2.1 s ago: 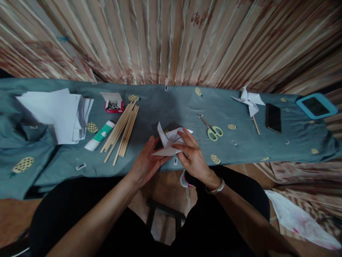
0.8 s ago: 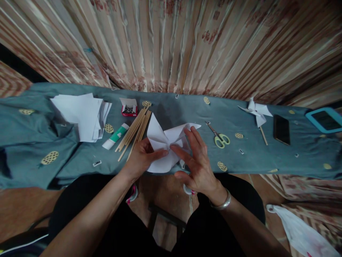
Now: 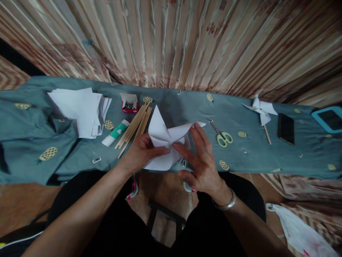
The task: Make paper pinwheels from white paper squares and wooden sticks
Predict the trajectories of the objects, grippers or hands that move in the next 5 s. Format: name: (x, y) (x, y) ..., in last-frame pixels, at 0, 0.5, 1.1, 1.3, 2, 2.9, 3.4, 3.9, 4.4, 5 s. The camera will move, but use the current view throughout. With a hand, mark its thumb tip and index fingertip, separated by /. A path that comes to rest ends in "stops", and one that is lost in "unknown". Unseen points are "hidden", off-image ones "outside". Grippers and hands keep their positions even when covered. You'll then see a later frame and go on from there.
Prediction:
large white paper pinwheel: (170, 142) (168, 141) (168, 136) (168, 136) (173, 143) (173, 143) (172, 143) (171, 140) (161, 138) (50, 110)
left hand: (173, 150)/(171, 142) (173, 147)/(171, 139) (169, 141)/(166, 132) (169, 141)/(167, 132) (176, 149)/(174, 138) (178, 152)/(175, 144) (177, 150)/(174, 142) (174, 146)/(171, 139) (163, 143)/(159, 137) (68, 116)/(56, 106)
right hand: (174, 176)/(172, 147) (179, 176)/(171, 148) (183, 154)/(183, 139) (182, 149)/(189, 130) (172, 149)/(180, 127) (172, 149)/(178, 133) (173, 148)/(176, 134) (172, 148)/(176, 137) (192, 128)/(179, 129) (134, 110)/(131, 111)

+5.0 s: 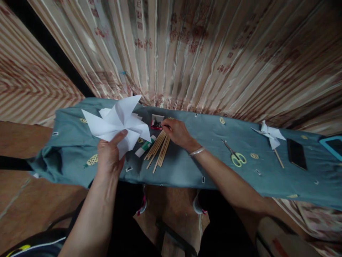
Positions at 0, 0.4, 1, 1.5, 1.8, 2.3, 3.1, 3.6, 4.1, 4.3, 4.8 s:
large white paper pinwheel: (121, 126) (115, 125) (117, 125) (120, 125) (127, 124) (175, 134) (180, 134) (181, 134) (182, 135) (182, 136) (185, 138)
small metal thumbtack: hidden hidden hidden (158, 119) (166, 120) (204, 152) (211, 152) (207, 154) (213, 155) (212, 156) (210, 157)
left hand: (131, 131)/(123, 124) (126, 130)/(118, 124) (127, 130)/(119, 126) (129, 129)/(123, 126) (136, 128)/(128, 126) (182, 140)/(175, 136) (186, 139)/(178, 133) (187, 140)/(180, 135) (187, 142)/(181, 138) (187, 142)/(181, 138) (189, 144)/(184, 139)
right hand: (165, 127)/(161, 128) (156, 124)/(153, 121) (157, 124)/(154, 123) (159, 121)/(156, 117) (166, 124)/(165, 121) (207, 154)/(203, 153) (213, 152)/(209, 150) (210, 156)/(207, 156) (216, 155)/(211, 153) (214, 156)/(210, 154) (211, 158)/(206, 157)

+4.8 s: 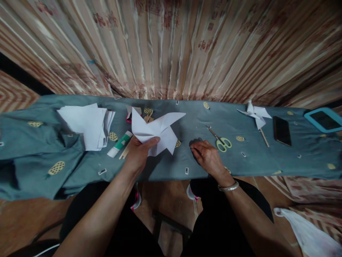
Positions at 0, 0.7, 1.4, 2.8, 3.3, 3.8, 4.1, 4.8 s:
large white paper pinwheel: (156, 132) (167, 138) (164, 141) (166, 141) stops
small metal thumbtack: (191, 147) (175, 147) (170, 145) (171, 147) stops
left hand: (161, 138)/(156, 133) (172, 144)/(168, 139) (171, 145)/(168, 143) (170, 148)/(169, 142) (172, 148)/(170, 141) (172, 149)/(170, 143) stops
right hand: (192, 149)/(188, 148) (180, 152)/(176, 150) (173, 149)/(177, 145) (175, 149)/(177, 147) (175, 149)/(177, 148) (175, 149)/(177, 148) (176, 148)/(178, 146) (176, 148)/(180, 145)

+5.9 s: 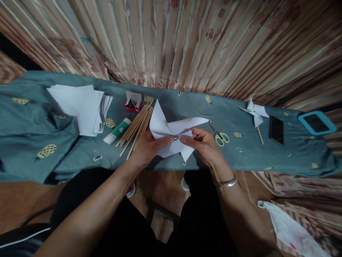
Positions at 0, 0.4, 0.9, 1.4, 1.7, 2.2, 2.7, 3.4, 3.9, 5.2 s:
left hand: (176, 139)/(174, 131) (177, 139)/(175, 135) (177, 138)/(176, 135) (176, 139)/(174, 136) (176, 139)/(173, 137) (175, 139)/(173, 138) (175, 140)/(172, 140) (174, 140)/(171, 142) (175, 139)/(171, 141) (175, 141)/(172, 138)

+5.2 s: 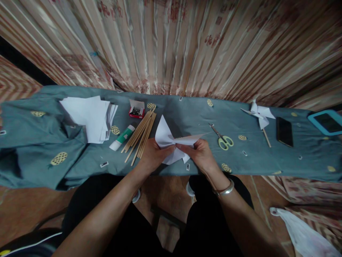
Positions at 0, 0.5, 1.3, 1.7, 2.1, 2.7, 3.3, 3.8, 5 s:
large white paper pinwheel: (174, 143) (177, 146) (186, 147) (183, 149) (182, 150) (182, 152) (187, 159) (195, 161) (194, 160)
small metal thumbtack: (175, 145) (178, 147) (188, 147) (185, 149) (183, 150) (184, 152) hidden hidden hidden
wooden stick: (141, 141) (141, 141) (141, 141) (141, 141) (141, 141) (148, 131) (168, 135) (195, 142) (206, 143)
left hand: (177, 147)/(175, 144) (179, 151)/(178, 146) (147, 135)/(149, 129) (146, 133)/(147, 130) (146, 132)/(148, 131) (147, 132)/(147, 130) (161, 139)/(162, 134) (176, 151)/(179, 151) (180, 153)/(182, 156)
right hand: (176, 146)/(177, 143) (180, 148)/(179, 145) (188, 150)/(190, 146) (188, 152)/(188, 149) (185, 154)/(186, 150) (186, 157)/(187, 151) (192, 160)/(187, 155) (199, 159)/(196, 152) (199, 158)/(197, 151)

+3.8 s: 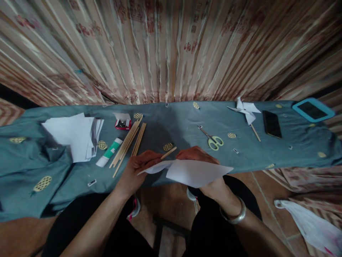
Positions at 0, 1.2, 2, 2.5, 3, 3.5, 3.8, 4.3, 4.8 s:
wooden stick: (161, 158) (167, 159) (168, 159) (167, 159) (165, 157) (168, 160) stops

